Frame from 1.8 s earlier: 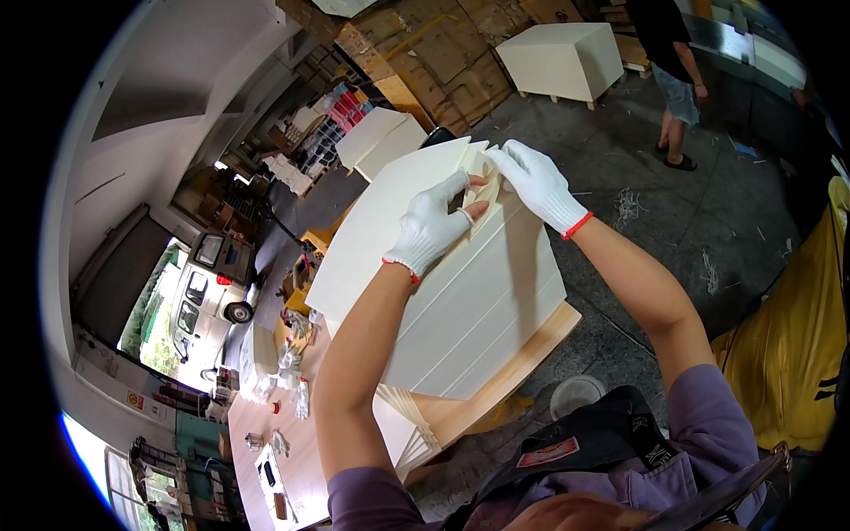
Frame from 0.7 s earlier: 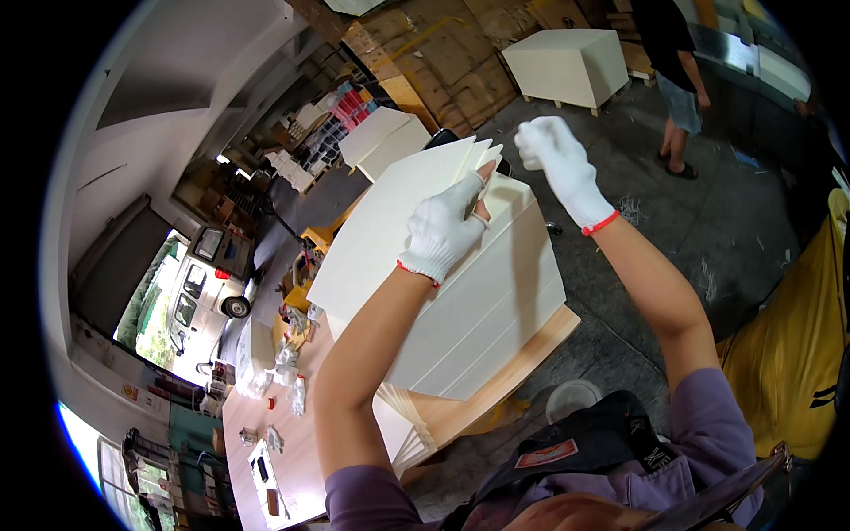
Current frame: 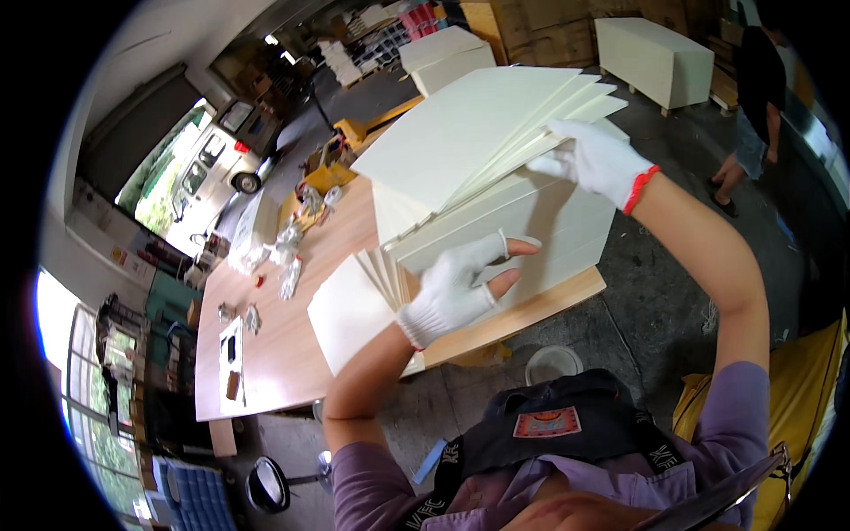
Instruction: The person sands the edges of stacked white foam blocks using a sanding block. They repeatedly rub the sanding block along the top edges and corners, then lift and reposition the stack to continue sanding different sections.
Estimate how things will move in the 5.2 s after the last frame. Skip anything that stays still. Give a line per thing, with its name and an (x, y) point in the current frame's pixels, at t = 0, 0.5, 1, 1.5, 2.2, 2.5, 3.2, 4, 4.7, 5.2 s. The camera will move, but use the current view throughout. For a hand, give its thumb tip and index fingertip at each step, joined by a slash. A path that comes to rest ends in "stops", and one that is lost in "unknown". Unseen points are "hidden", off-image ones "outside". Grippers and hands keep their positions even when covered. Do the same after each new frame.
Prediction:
fanned bundle of white sheets: (471, 135) (539, 200) (442, 225) (339, 314) (370, 323) (376, 330) stops
bundle of white sheets: hidden hidden hidden (482, 158) (482, 158) (482, 158) (482, 158) (480, 138) stops
left hand: (511, 274)/(525, 238) (404, 246)/(463, 240) (361, 340)/(357, 319) (346, 365)/(345, 361) (361, 365)/(367, 360) (373, 377)/(366, 367) (552, 131)/(555, 116) (583, 143)/(582, 118) (579, 142)/(582, 124) (572, 119)/(578, 108)
right hand: (550, 121)/(538, 122) (670, 177)/(656, 174) (534, 190)/(518, 180) (376, 337)/(391, 332) (395, 332)/(403, 339) (484, 349)/(483, 356) (612, 128)/(630, 145) (613, 95)/(612, 122) (614, 96)/(610, 120) (612, 97)/(616, 124)

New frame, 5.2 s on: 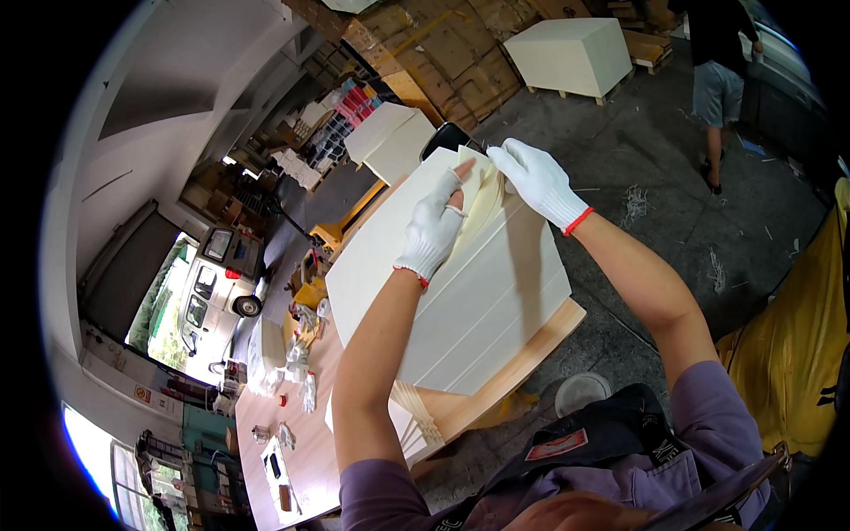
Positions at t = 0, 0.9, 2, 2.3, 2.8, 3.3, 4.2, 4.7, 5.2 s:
left hand: (464, 191)/(469, 176) (474, 201)/(479, 186) (481, 200)/(478, 175) (481, 204)/(479, 180) (481, 194)/(481, 173) (487, 208)/(485, 187) (479, 195)/(485, 179) (490, 211)/(487, 186) (483, 210)/(483, 186)
right hand: (493, 149)/(512, 170) (494, 150)/(508, 170) (496, 178)/(511, 165) (491, 155)/(501, 169) (498, 155)/(512, 171) (498, 156)/(510, 170) (497, 155)/(510, 172) (499, 155)/(513, 171) (505, 192)/(524, 181)

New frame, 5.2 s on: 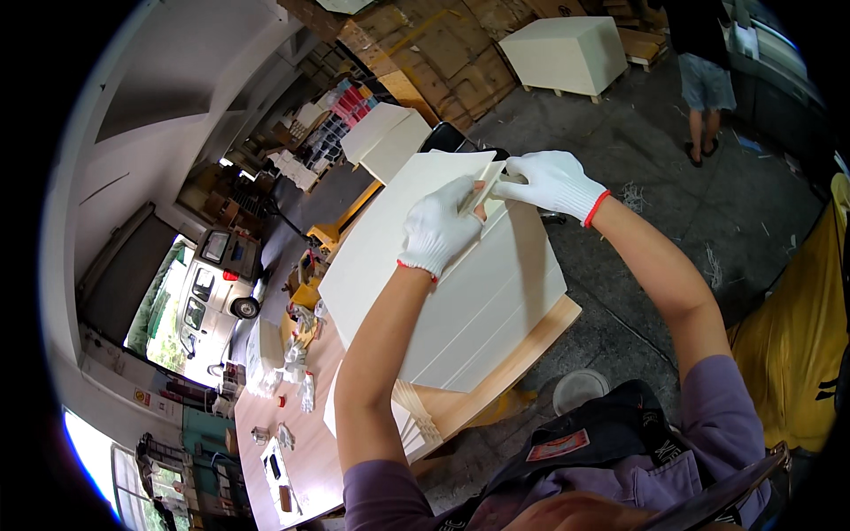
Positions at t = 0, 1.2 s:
right hand: (497, 189)/(516, 178) (492, 157)/(503, 169)

